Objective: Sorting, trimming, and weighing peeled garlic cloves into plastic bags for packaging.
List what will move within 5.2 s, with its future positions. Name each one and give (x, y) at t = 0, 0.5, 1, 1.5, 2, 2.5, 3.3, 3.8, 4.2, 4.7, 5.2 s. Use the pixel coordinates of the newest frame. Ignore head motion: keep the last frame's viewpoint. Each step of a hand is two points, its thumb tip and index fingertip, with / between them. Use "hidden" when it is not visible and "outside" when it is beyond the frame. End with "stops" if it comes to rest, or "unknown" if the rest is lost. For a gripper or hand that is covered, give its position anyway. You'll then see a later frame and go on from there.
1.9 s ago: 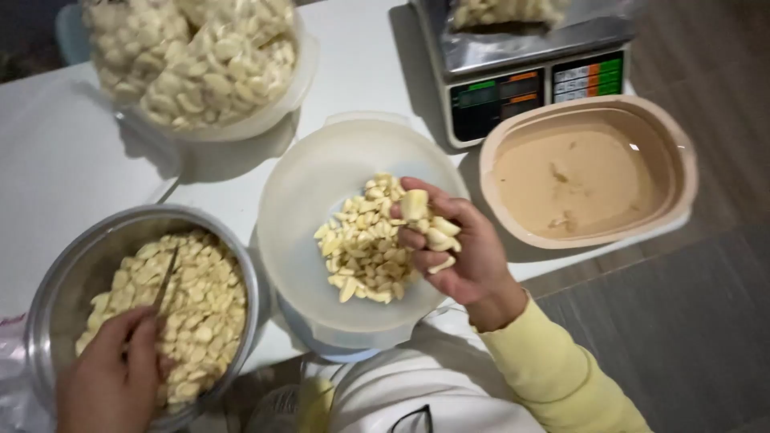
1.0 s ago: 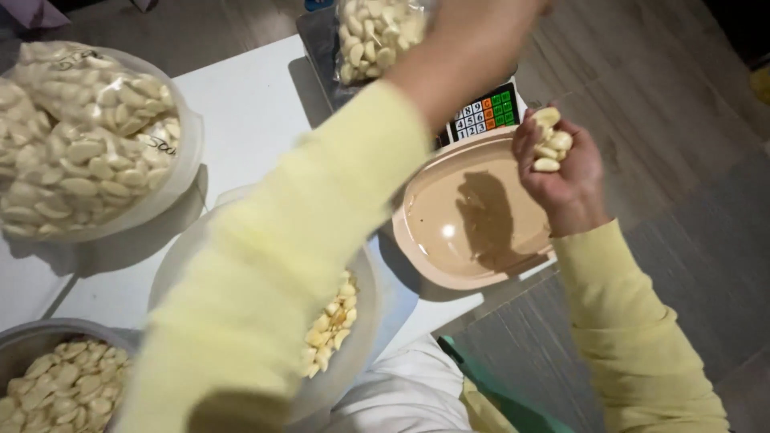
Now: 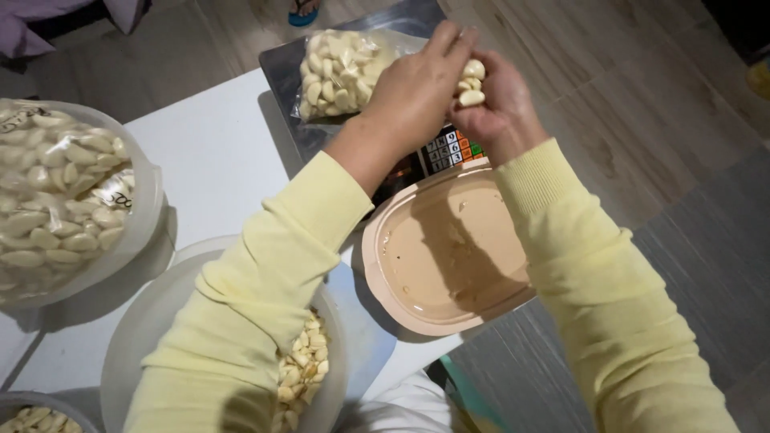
clear plastic bag of garlic: (351, 72) (379, 70) (349, 57) (357, 80) hidden hidden hidden hidden hidden hidden hidden
handful of peeled garlic cloves: (470, 84) (412, 9) hidden hidden hidden hidden hidden hidden hidden hidden hidden
left hand: (447, 97)/(473, 33) (395, 19)/(393, 6) (426, 36)/(445, 29) (204, 114)/(196, 121) (218, 302)/(224, 298) (311, 336)/(319, 329) (214, 304)/(233, 305) (253, 297)/(269, 299) (257, 319)/(266, 318) (237, 302)/(248, 287) (243, 322)/(255, 317)
right hand: (460, 46)/(455, 47) (396, 4)/outside outside/(434, 18) (571, 64)/(553, 62) (469, 269)/(444, 254) (337, 357)/(312, 297) (338, 355)/(314, 301) (334, 360)/(308, 303) (332, 355)/(305, 301) (330, 354)/(301, 301) (322, 349)/(304, 298)

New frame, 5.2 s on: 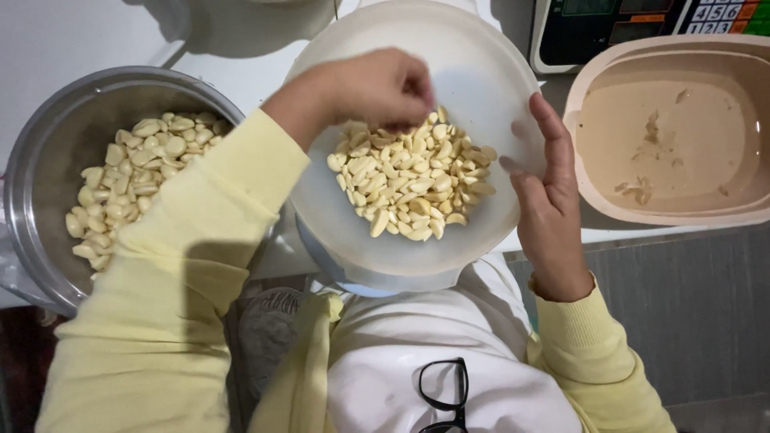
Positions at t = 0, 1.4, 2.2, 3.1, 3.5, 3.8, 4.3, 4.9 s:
small bunch of peeled garlic cloves: hidden (409, 126) (441, 157) hidden hidden hidden hidden hidden
left hand: (419, 115)/(426, 117) (439, 119)/(442, 134) (441, 161)/(438, 164) (425, 212)/(444, 206) (388, 120)/(401, 115) (371, 136)/(368, 158) (401, 189)/(408, 190) (413, 203)/(404, 197)

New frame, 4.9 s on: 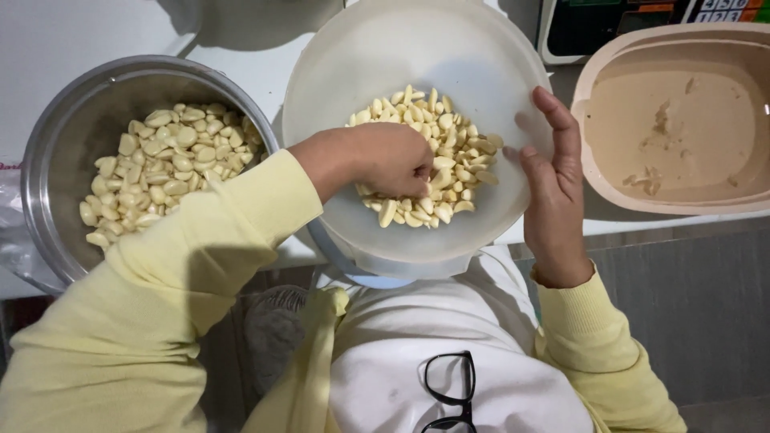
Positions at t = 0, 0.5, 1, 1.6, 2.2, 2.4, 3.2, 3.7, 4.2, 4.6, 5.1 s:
small bunch of peeled garlic cloves: hidden (452, 137) (423, 134) (442, 169) (442, 168) (436, 160) (422, 166) (426, 139) (453, 132) (382, 122) (455, 125)
left hand: (421, 194)/(412, 189) (450, 135)/(460, 144) (436, 156)/(451, 160) (418, 205)/(424, 197) (415, 204)/(429, 193) (413, 203)/(415, 193) (437, 182)/(451, 183) (452, 157)/(466, 156) (498, 154)/(491, 137) (434, 129)/(442, 112) outside
right hand: (532, 153)/(550, 90) (532, 151)/(551, 91) (531, 150)/(549, 94) (536, 151)/(551, 95) (525, 146)/(540, 98) (523, 145)/(539, 98) (526, 144)/(540, 100) (530, 144)/(542, 92) (499, 153)/(517, 137) (461, 139)/(465, 126) (455, 141)/(449, 106)

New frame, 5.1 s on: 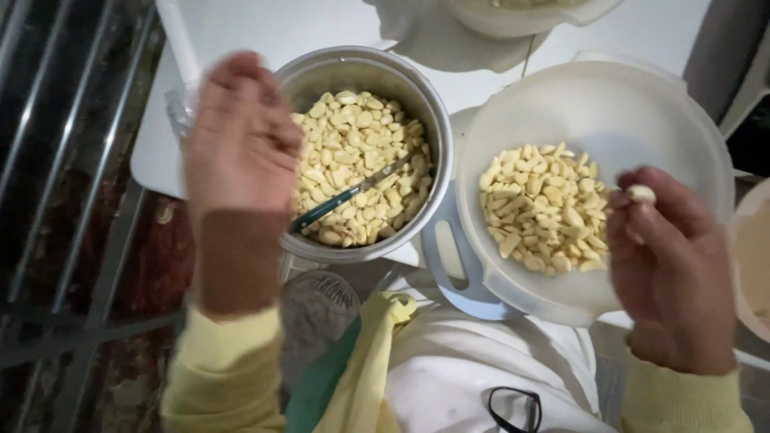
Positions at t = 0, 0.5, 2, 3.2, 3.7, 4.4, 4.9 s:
green-handled paring knife: (351, 192) (351, 192) (597, 209) outside (765, 145) (671, 115) (303, 164)
small bunch of peeled garlic cloves: (639, 195) hidden (571, 237) (664, 258) outside outside hidden
left hand: (252, 82)/(253, 66) (588, 238)/(646, 192) (565, 221)/(609, 184) (768, 191)/outside outside (669, 118)/(720, 100) (304, 168)/(306, 133)
right hand: (634, 208)/(638, 176) (555, 185)/(538, 164) (579, 208)/(565, 182) (683, 239)/(673, 212) outside outside (609, 250)/(637, 263)

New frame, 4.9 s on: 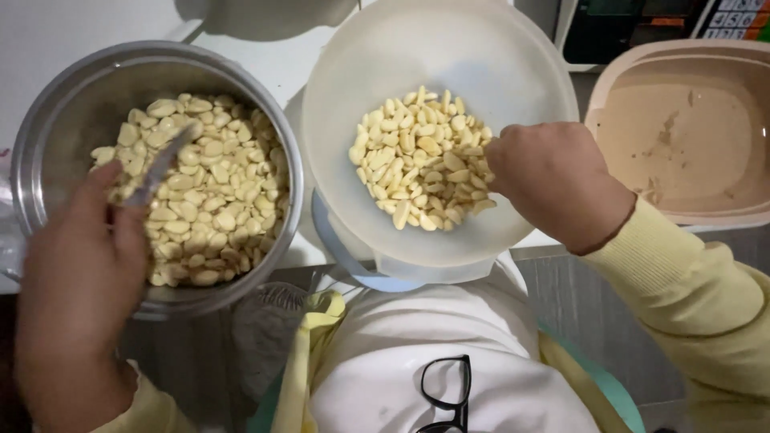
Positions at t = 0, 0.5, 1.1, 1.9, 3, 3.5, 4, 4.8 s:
green-handled paring knife: (136, 202) (215, 159) (176, 200) stops
small bunch of peeled garlic cloves: hidden hidden (497, 145) (481, 125) (627, 118) (634, 135) (629, 139) (579, 134)
left hand: (130, 211)/(117, 166) (205, 172)/(195, 119) (429, 145)/(440, 109) (467, 134)/(472, 109) (402, 139)/(422, 152) (411, 116)/(426, 123) (437, 138)/(451, 136) (499, 118)/(534, 95)
right hand: (498, 179)/(524, 183) (443, 171)/(444, 164) (447, 156)/(450, 146) (496, 124)/(480, 126) (673, 91)/(652, 81) (682, 90)/(669, 105) (664, 93)/(660, 104) (590, 113)/(568, 118)

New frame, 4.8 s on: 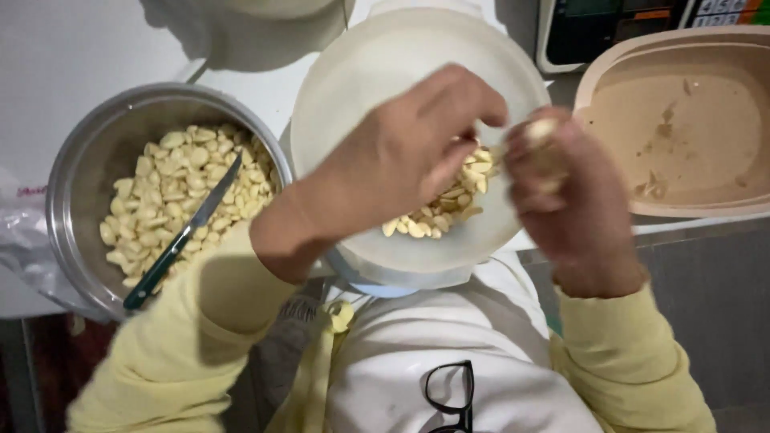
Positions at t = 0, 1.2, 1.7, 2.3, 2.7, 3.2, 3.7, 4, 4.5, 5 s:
small bunch of peeled garlic cloves: (544, 150) (599, 139) (596, 135) (590, 133) (592, 133) (591, 134) (594, 131) (593, 134) stops
left hand: (468, 139)/(490, 120) (417, 193)/(442, 195) (379, 139)/(391, 147) (398, 164)/(424, 152) (418, 200)/(422, 220) (409, 199)/(428, 206) (425, 165)/(446, 172) (422, 184)/(432, 199) (436, 178)/(454, 183) (407, 163)/(417, 173)
right hand: (551, 130)/(533, 136) (619, 109)/(609, 96) (614, 105)/(600, 95) (606, 102)/(587, 94) stops

